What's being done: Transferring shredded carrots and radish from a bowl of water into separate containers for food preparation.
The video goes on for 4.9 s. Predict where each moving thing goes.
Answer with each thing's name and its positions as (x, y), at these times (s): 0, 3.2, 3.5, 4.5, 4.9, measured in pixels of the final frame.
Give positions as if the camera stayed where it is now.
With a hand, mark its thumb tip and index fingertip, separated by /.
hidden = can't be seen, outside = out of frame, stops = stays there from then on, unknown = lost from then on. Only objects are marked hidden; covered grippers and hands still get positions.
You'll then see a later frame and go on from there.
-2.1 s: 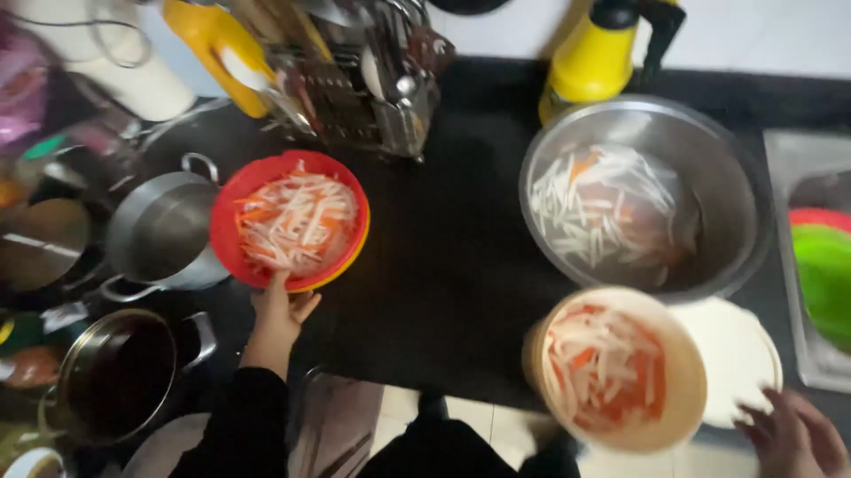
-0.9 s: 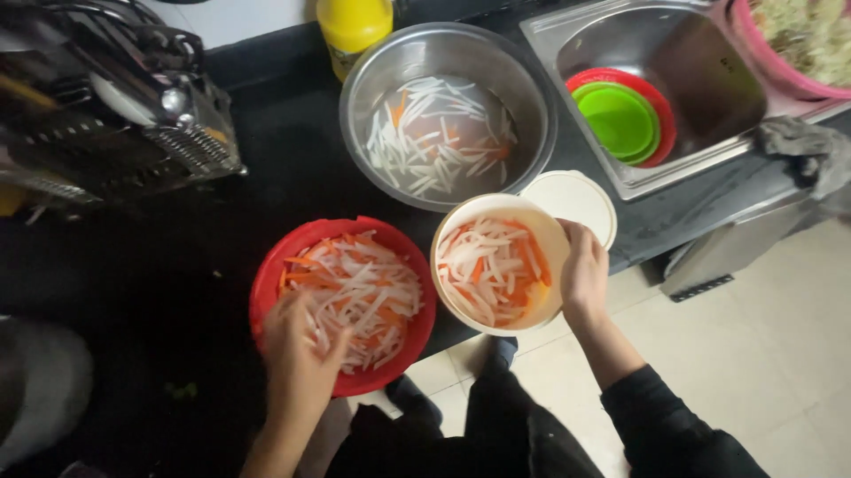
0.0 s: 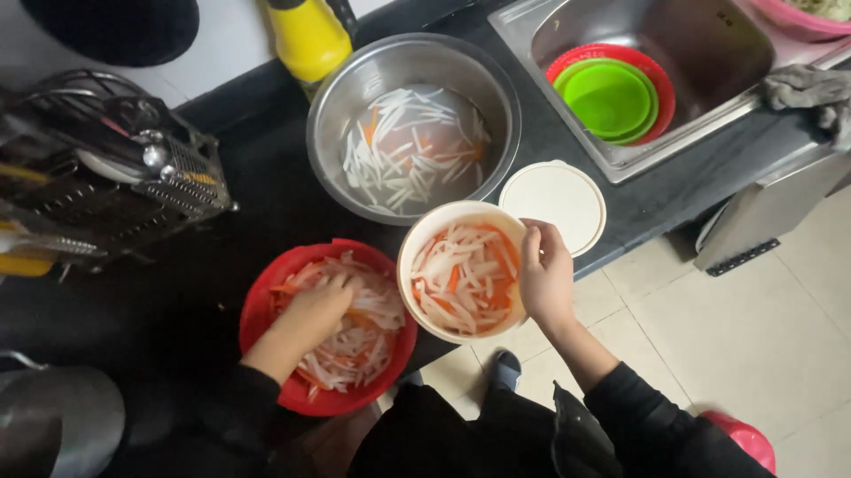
cream round tub: (465, 271) hidden (477, 279) (483, 243) (484, 242)
right hand: (536, 229)/(523, 220) (659, 248)/(637, 246) (566, 255)/(553, 245) (548, 190)/(525, 203) (550, 190)/(524, 204)

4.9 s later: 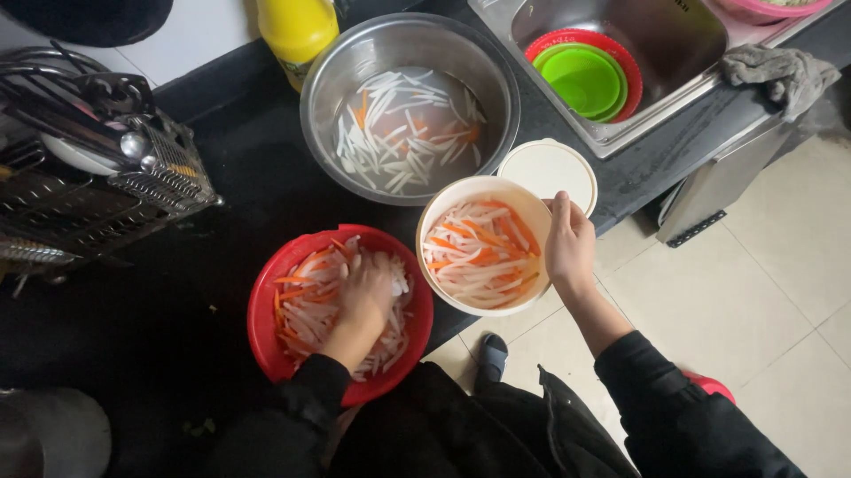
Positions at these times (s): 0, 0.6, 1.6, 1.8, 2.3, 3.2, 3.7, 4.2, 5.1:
handful of white radish strips: (383, 276) (322, 266) (491, 245) (476, 230) hidden hidden hidden hidden hidden
handful of carrot and radish strips: hidden hidden hidden hidden hidden hidden hidden (347, 297) (508, 259)
left hand: (396, 274)/(385, 266) (335, 273)/(311, 241) (514, 241)/(495, 231) (475, 228)/(462, 215) (464, 248)/(459, 229) (359, 255)/(359, 226) (336, 385)/(372, 301) (340, 330)/(362, 297) (472, 263)/(508, 249)

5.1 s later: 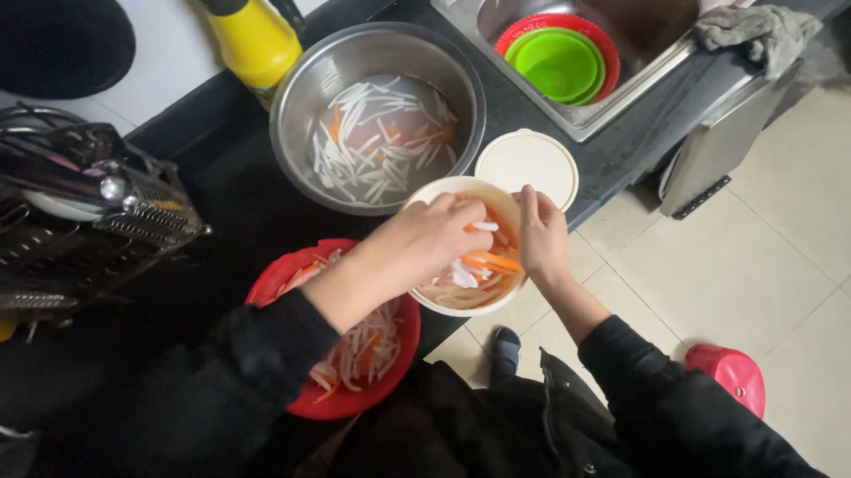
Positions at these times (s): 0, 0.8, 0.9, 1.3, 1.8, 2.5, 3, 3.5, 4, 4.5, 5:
handful of carrot and radish strips: hidden hidden hidden hidden hidden hidden hidden hidden (345, 320) (329, 306) (482, 227)
left hand: (445, 263)/(476, 246) (440, 259)/(434, 261) (443, 249)/(437, 251) (407, 241)/(400, 241) (386, 229)/(387, 227) (292, 355)/(290, 311) (335, 340)/(341, 313) (354, 355)/(376, 308) (339, 349)/(358, 327) (322, 330)/(335, 283) (484, 254)/(492, 198)

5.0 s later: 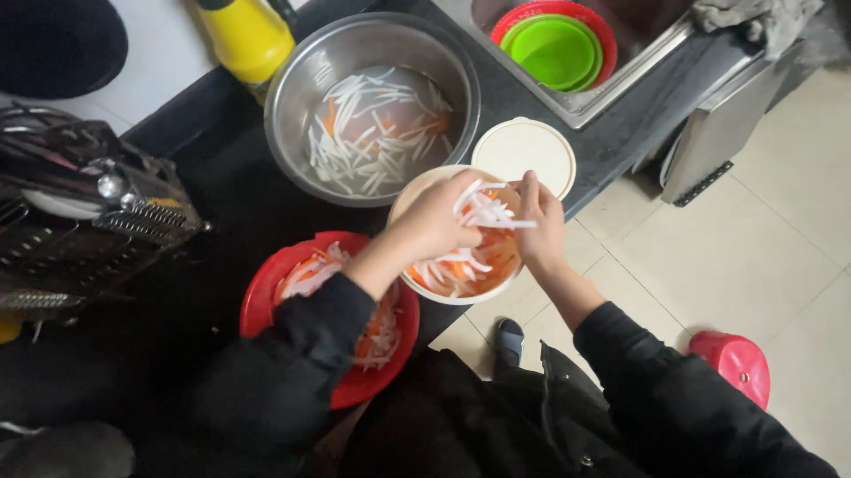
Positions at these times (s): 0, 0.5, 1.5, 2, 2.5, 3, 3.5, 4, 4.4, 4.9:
left hand: (482, 243)/(488, 186) (490, 235)/(465, 192) (507, 247)/(504, 246) (491, 239)/(498, 220) (428, 234)/(420, 245) (354, 312)/(338, 259) (349, 327)/(320, 262) (365, 337)/(325, 272) (361, 327)/(332, 283) (333, 329)/(320, 292)
right hand: (528, 171)/(504, 188) (547, 170)/(501, 187) (543, 171)/(503, 185) (539, 172)/(504, 187) (540, 173)/(505, 188) (541, 174)/(509, 188) (536, 175)/(506, 189) (537, 176)/(506, 190) (539, 176)/(509, 189) (531, 178)/(508, 188)

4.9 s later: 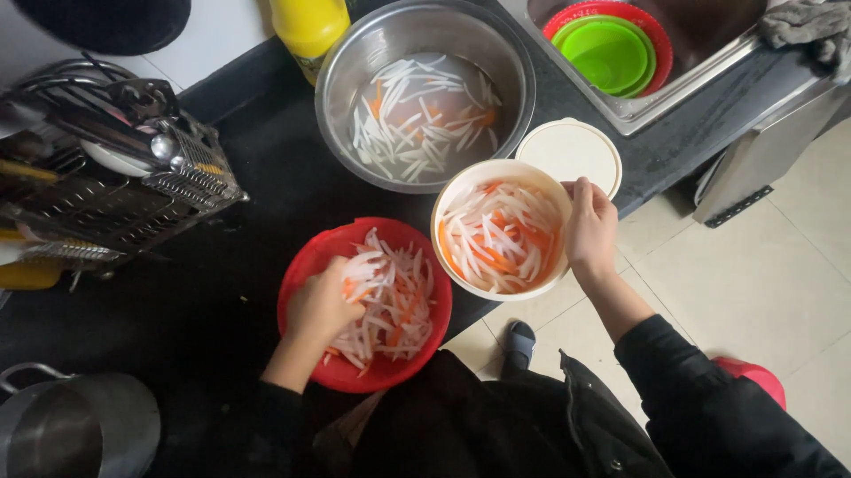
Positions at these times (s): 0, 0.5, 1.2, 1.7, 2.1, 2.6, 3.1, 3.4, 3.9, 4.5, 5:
handful of carrot and radish strips: (363, 276) (409, 224) hidden hidden hidden hidden hidden hidden hidden hidden hidden
handful of carrot and radish strips: hidden hidden hidden hidden hidden hidden hidden hidden hidden (348, 298) (367, 301)
left hand: (359, 309)/(349, 271) (409, 265)/(402, 210) (493, 214)/(494, 186) (475, 204)/(477, 199) (491, 202)/(497, 196) (498, 230)/(515, 214) (371, 301)/(364, 252) (379, 373)/(339, 288) (363, 360)/(346, 277) (348, 316)/(341, 288) (431, 331)/(357, 264)

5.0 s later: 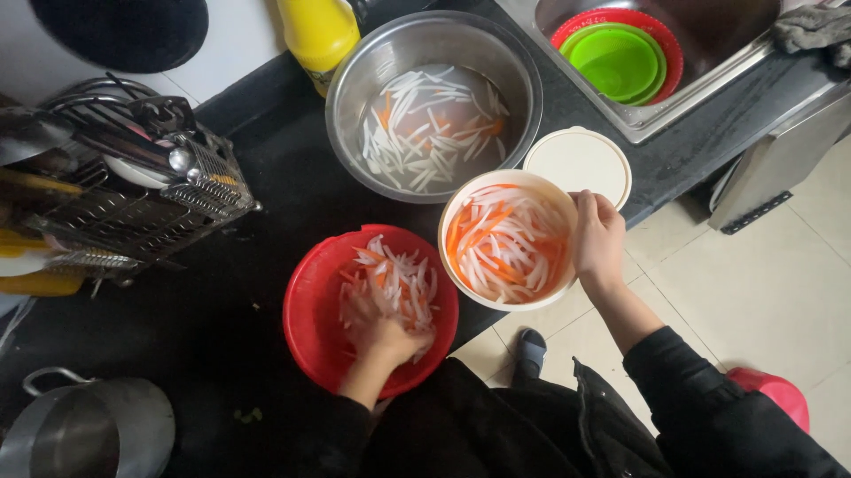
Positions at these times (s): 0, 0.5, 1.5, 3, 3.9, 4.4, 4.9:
handful of carrot and radish strips: (375, 308) (377, 303) (345, 297) (503, 245) hidden hidden hidden
left hand: (437, 338)/(365, 271) (421, 323)/(376, 266) (355, 309)/(339, 265) (484, 253)/(500, 231) (457, 255)/(462, 263) (468, 257)/(471, 246) (515, 234)/(523, 218)

